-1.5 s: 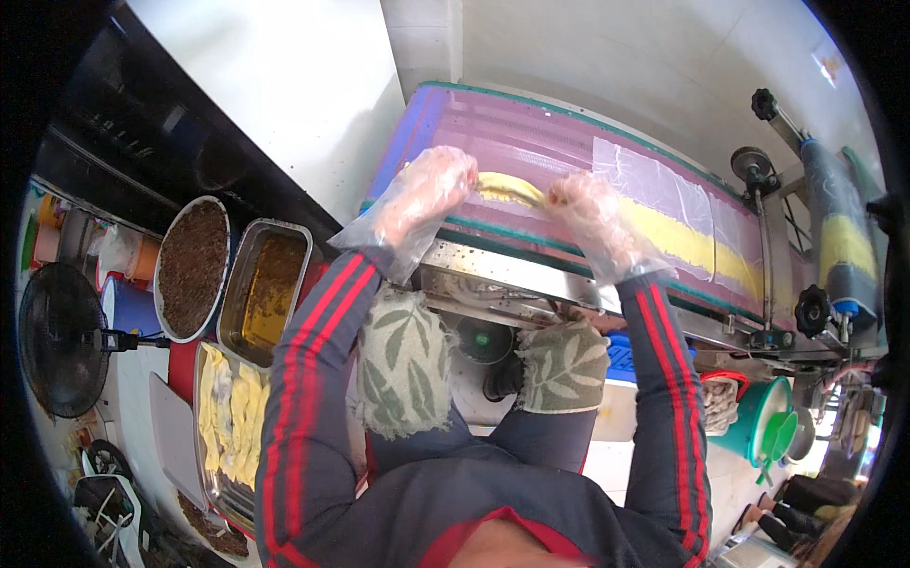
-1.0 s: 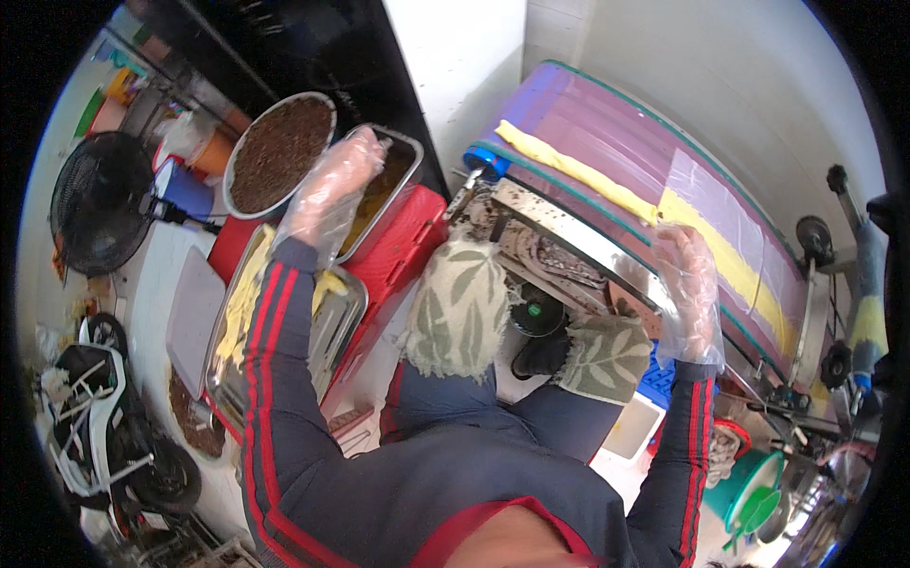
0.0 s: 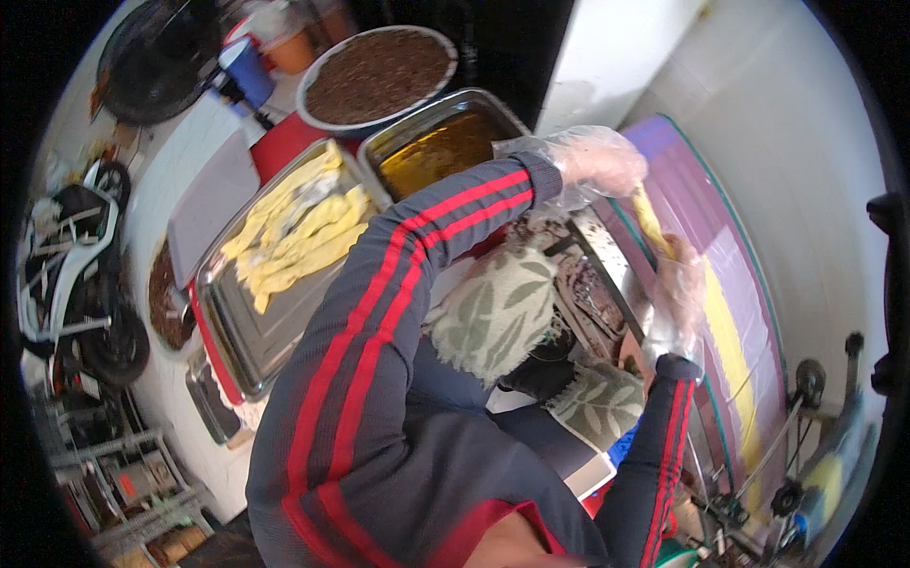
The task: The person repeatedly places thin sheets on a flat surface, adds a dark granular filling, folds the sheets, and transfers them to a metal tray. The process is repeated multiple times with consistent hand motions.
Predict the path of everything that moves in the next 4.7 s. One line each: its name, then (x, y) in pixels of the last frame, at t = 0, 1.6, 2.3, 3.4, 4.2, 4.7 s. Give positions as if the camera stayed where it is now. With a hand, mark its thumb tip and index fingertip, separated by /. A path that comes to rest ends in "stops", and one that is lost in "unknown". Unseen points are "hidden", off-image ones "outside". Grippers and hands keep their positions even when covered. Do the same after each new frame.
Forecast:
yellow-striped thin rice sheet roll: (728, 319) (728, 319) (688, 261) (681, 264) (660, 251) (641, 225)
left hand: (621, 187)/(617, 183) (675, 183)/(672, 166) (697, 189)/(693, 184) (667, 222)/(664, 219) (504, 135)/(497, 144) (656, 268)/(668, 259)
right hand: (660, 249)/(663, 232) (620, 337)/(638, 316) (738, 290)/(750, 280) (697, 306)/(699, 301) (681, 347)/(695, 327) (665, 295)/(685, 270)

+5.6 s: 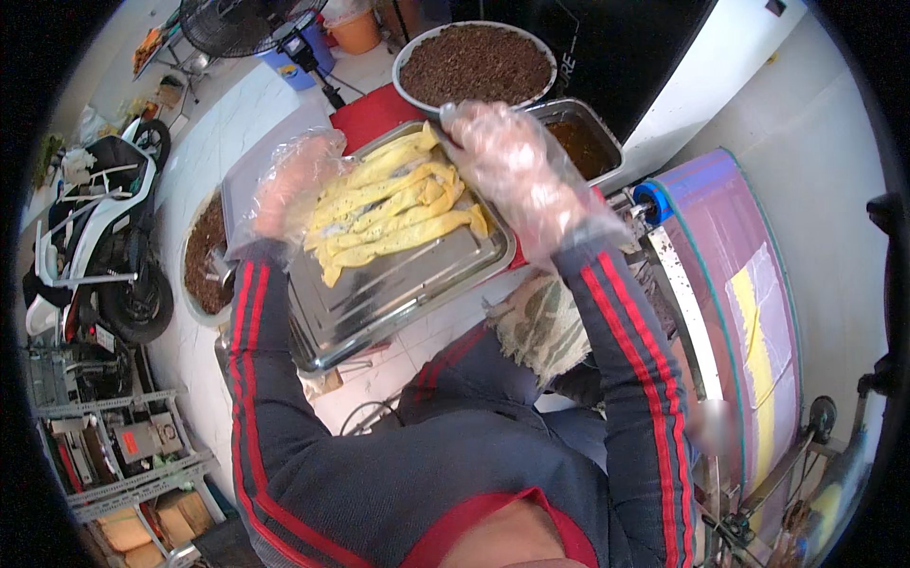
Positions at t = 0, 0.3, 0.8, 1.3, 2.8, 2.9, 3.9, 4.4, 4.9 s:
yellow-striped thin rice sheet roll: (758, 327) (758, 327) (758, 327) (758, 327) (734, 279) (729, 278) (711, 252) (712, 249) (408, 160)
left hand: (364, 151)/(354, 128) (493, 98)/(485, 79) (655, 100)/(656, 93) (767, 325)/(769, 321) (719, 239)/(719, 233) (709, 244)/(709, 240) (706, 283)/(711, 272) (696, 216)/(695, 211) (356, 179)/(372, 160)
right hand: (464, 153)/(459, 129) (554, 217)/(549, 183) (648, 310)/(662, 285) (728, 364)/(740, 355) (735, 315)/(738, 306) (725, 323)/(728, 313) (722, 328)/(739, 310) (712, 278)/(716, 259) (475, 175)/(456, 146)

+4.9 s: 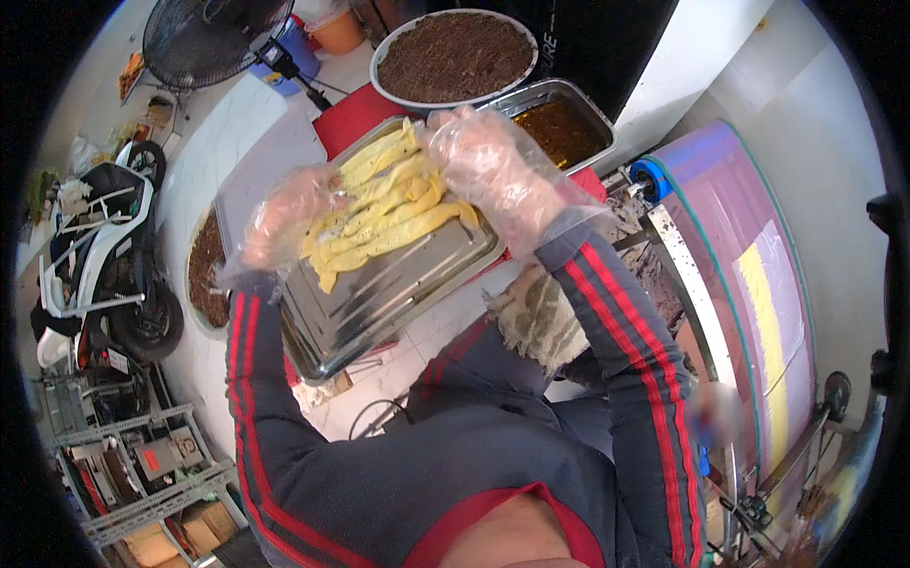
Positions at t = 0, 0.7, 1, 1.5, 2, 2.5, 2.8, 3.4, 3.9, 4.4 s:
yellow-striped thin rice sheet roll: (771, 305) (771, 305) (771, 305) (771, 305) (762, 267) (760, 262) (754, 262) (731, 252) (711, 220) (650, 219)
left hand: (330, 181)/(346, 159) (515, 46)/(513, 45) (744, 218)/(742, 213) (762, 187)/(757, 183) (757, 223)/(747, 212) (720, 228)/(720, 220) (721, 227)/(717, 218) (579, 112)/(581, 108) (711, 262)/(718, 250) (559, 191)/(593, 165)
right hand: (453, 162)/(430, 135) (642, 278)/(648, 252) (668, 319)/(681, 298) (762, 322)/(776, 310) (772, 285)/(773, 289) (750, 299)/(754, 290) (742, 299)/(747, 289) (742, 344)/(752, 335) (726, 289)/(742, 264) (680, 237)/(678, 207)

